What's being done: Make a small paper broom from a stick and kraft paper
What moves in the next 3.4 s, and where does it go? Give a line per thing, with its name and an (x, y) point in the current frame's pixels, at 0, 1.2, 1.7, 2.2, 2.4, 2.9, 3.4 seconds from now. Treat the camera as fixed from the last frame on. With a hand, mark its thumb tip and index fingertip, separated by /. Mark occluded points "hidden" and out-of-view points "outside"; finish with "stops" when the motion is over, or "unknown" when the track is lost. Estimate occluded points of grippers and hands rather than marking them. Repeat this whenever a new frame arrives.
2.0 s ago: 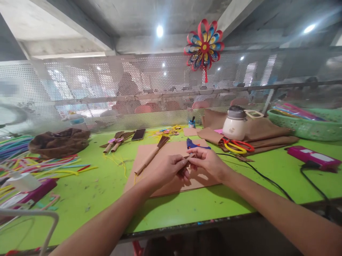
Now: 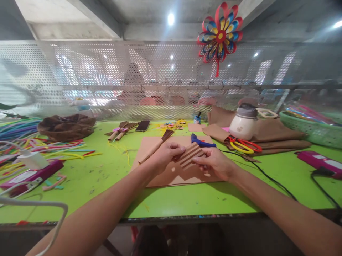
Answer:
pleated kraft paper piece: (189, 155) (188, 154) (190, 153) (184, 155) (183, 158) (171, 136) (172, 134)
left hand: (190, 150)/(183, 157) (187, 146)/(181, 152) (190, 146)/(192, 155) (188, 151)/(190, 154) (191, 152)/(190, 156) (172, 135)/(174, 135) (171, 134)/(174, 135)
right hand: (193, 160)/(195, 160) (192, 162)/(195, 163) (194, 157)/(194, 158) (187, 165)/(189, 168) (187, 165)/(187, 170) (208, 134)/(207, 138) (232, 134)/(235, 139)

